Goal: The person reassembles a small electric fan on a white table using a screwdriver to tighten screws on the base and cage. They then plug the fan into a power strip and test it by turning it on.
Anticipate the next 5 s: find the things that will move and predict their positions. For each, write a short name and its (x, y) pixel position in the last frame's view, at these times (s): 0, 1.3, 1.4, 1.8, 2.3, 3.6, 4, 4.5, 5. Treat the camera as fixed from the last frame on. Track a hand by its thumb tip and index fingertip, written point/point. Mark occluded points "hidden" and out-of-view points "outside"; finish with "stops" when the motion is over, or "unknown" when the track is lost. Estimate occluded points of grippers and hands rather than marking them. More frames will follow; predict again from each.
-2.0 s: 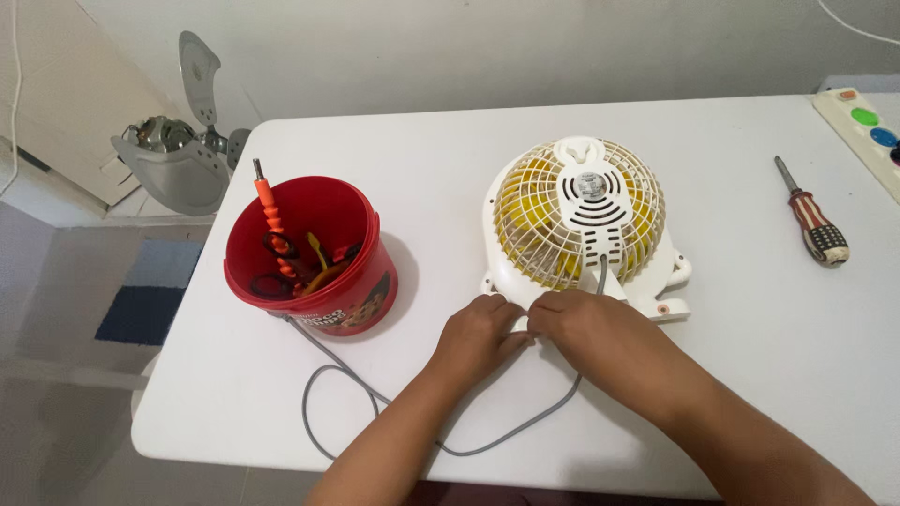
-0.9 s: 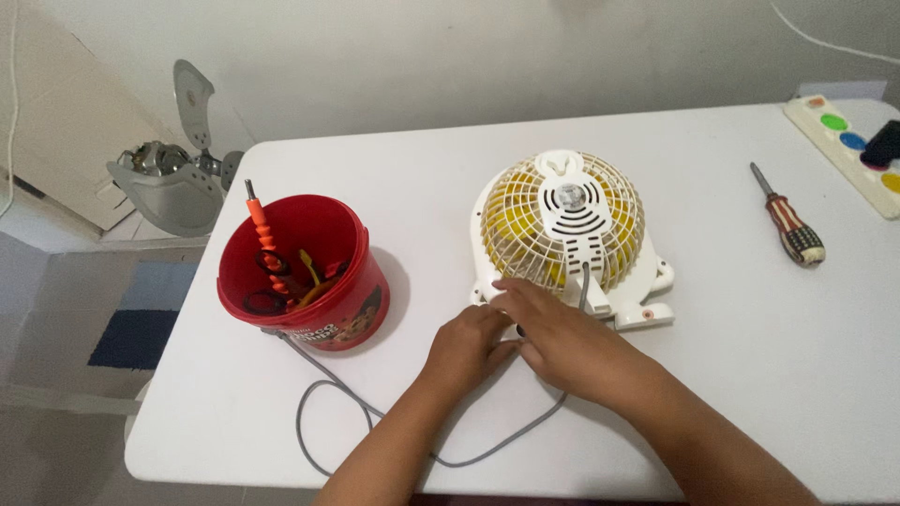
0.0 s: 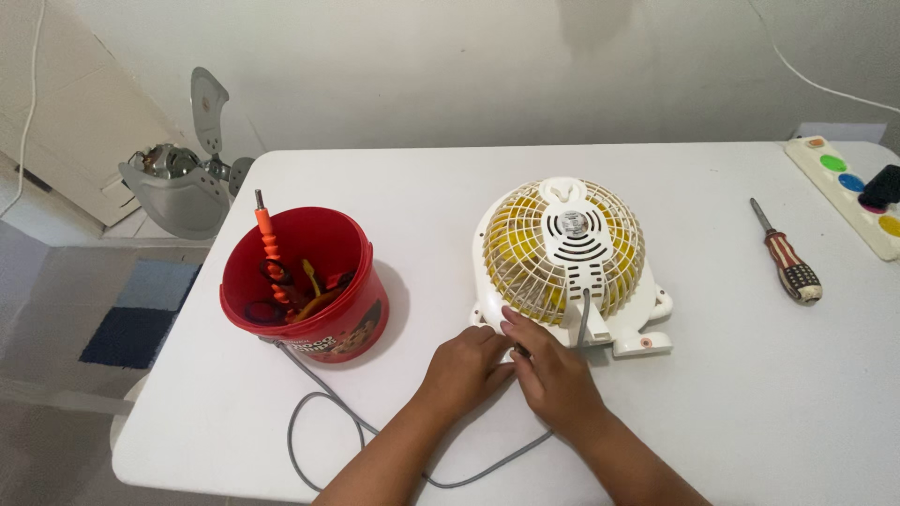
black-handled screwdriver with yellow collar: (519, 351) (541, 354) (542, 353) (536, 354) (538, 355) (576, 352) (614, 362) (762, 373) outside
left hand: (511, 369)/(512, 342) (523, 379)/(515, 358) (521, 378)/(513, 354) (520, 375)/(510, 358) (524, 375)/(514, 361) (538, 391)/(521, 365) (582, 389)/(570, 385) (570, 387)/(562, 397) (459, 356)/(469, 321)
right hand: (512, 355)/(511, 325) (523, 355)/(536, 338) (522, 351)/(538, 337) (530, 365)/(522, 326) (514, 358)/(524, 334) (559, 356)/(578, 333) (625, 352)/(633, 332) (825, 349)/(806, 334) outside

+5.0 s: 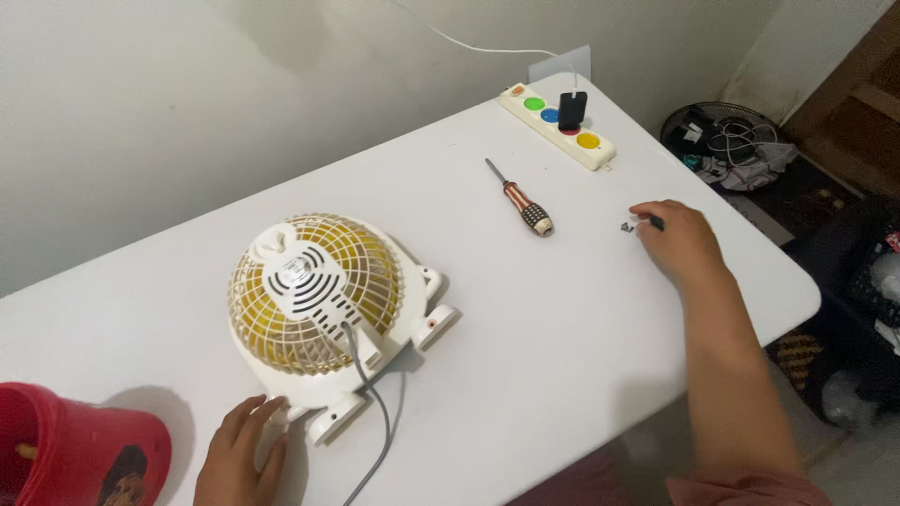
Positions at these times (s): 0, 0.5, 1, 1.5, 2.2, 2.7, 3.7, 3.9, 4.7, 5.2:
black-handled screwdriver with yellow collar: (655, 222) (644, 231) hidden hidden (564, 340) (458, 455) (421, 381) (415, 383) (412, 388) (372, 455)
small metal screw: (630, 228) hidden hidden hidden hidden hidden (406, 389) (403, 392) (400, 392) hidden
small metal screw: (624, 228) hidden hidden hidden hidden hidden (369, 454) (367, 455) (364, 456) (355, 456)
left hand: (282, 442)/(278, 400) (255, 376)/(224, 336) (283, 296)/(283, 255) (284, 323)/(251, 284) (390, 441)/(365, 403) (418, 469)/(421, 464) (349, 469)/(348, 461) (347, 470)/(346, 461) (343, 470)/(344, 461) (341, 465)/(334, 442)
right hand: (642, 229)/(634, 216) (641, 239)/(634, 234) (645, 247)/(646, 243) (648, 251)/(652, 249) (545, 347)/(541, 345) (434, 469)/(430, 457) (411, 398)/(408, 376) (410, 400)/(410, 383) (402, 397)/(403, 377) (346, 476)/(335, 459)

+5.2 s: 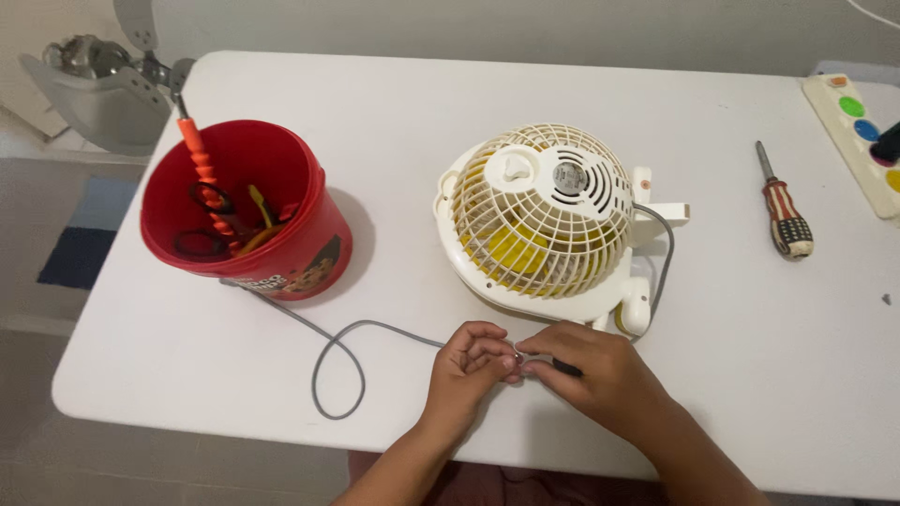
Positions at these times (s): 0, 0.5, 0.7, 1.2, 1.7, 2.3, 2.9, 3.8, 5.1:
black-handled screwdriver with yellow collar: (567, 368) hidden hidden hidden hidden hidden (618, 347) (677, 315) (602, 311)
small metal screw: (517, 357) hidden hidden hidden (487, 286) stops
left hand: (508, 358)/(504, 334) (467, 315)/(459, 290) (446, 307)/(455, 280) (443, 308)/(460, 283) (445, 309)/(461, 283) (452, 308)/(469, 284) (528, 334)/(545, 323) (540, 330)/(555, 322) (538, 326)/(568, 324)
right hand: (531, 372)/(527, 351) (503, 322)/(502, 303) (500, 313)/(489, 289) (495, 311)/(486, 286) (503, 313)/(501, 294) (505, 314)/(502, 284) (591, 332)/(592, 320) (680, 298)/(671, 279) (581, 328)/(598, 295)

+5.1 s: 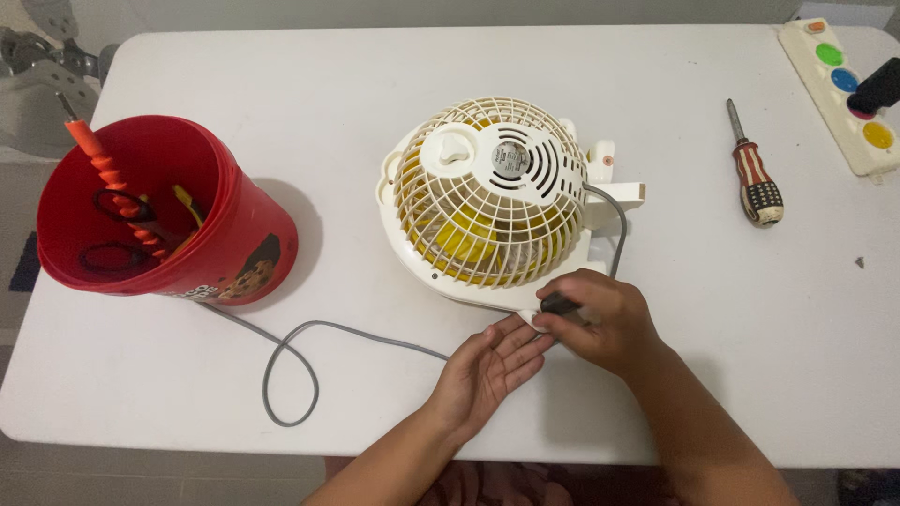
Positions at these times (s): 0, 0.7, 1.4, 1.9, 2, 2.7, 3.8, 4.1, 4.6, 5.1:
small white and yellow electric fan: (489, 204) (490, 206) (489, 211) (490, 215) (491, 216) (489, 214) (491, 226) (499, 233) (493, 228) (487, 219)
black-handled screwdriver with yellow collar: (557, 304) (563, 306) (554, 312) (553, 319) (550, 321) hidden (547, 330) (565, 331) (572, 333) (564, 329)
left hand: (490, 324)/(528, 315) (492, 322)/(530, 315) (490, 326)/(530, 318) (490, 325)/(528, 319) (490, 325)/(527, 320) (488, 325)/(525, 321) (531, 363)/(531, 324) (539, 365)/(529, 317) (569, 349)/(564, 313) (566, 347)/(555, 309)
right hand: (537, 321)/(551, 288) (564, 312)/(583, 293) (562, 313)/(566, 294) (574, 316)/(568, 310) (561, 320)/(561, 309) (532, 331)/(545, 318) (523, 339)/(543, 319) (529, 340)/(563, 316) (547, 349)/(579, 312) (560, 340)/(566, 317)

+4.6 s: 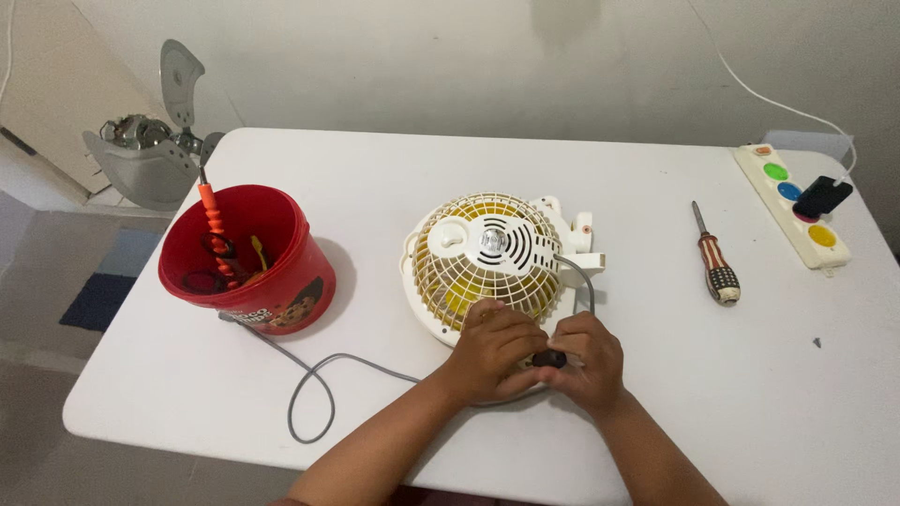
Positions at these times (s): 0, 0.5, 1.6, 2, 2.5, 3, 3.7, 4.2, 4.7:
black-handled screwdriver with yellow collar: (548, 358) (542, 355) (544, 358) (533, 357) (537, 359) (524, 363) (528, 357) stops
left hand: (547, 374)/(544, 343) (546, 374)/(537, 340) (542, 372)/(535, 345) (540, 371)/(536, 338) (539, 372)/(531, 345) (534, 377)/(529, 314) (541, 386)/(532, 291) (497, 334)/(499, 279) (451, 279)/(431, 224)
right hand: (529, 372)/(554, 341) (539, 366)/(543, 343) (526, 371)/(542, 343) (545, 376)/(537, 354) (531, 373)/(542, 346) (547, 376)/(531, 356) (526, 365)/(535, 345) (541, 360)/(519, 332) (529, 360)/(517, 334)

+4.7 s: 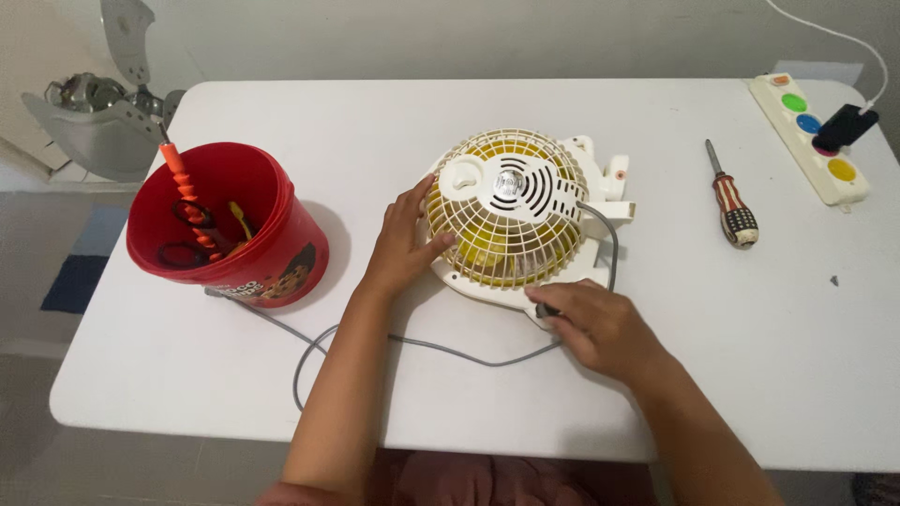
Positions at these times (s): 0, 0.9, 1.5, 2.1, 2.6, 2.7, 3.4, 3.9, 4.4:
black-handled screwdriver with yellow collar: (546, 309) (559, 299) (568, 288) (576, 284) stops
left hand: (456, 237)/(431, 179) (460, 252)/(420, 185) (468, 256)/(415, 193) stops
right hand: (545, 318)/(533, 292) (553, 301)/(547, 280) (578, 295)/(562, 271) (563, 290)/(580, 268) (582, 291)/(589, 270) (577, 291)/(592, 272) (580, 289)/(575, 260) (560, 289)/(579, 268) (597, 304)/(580, 274)

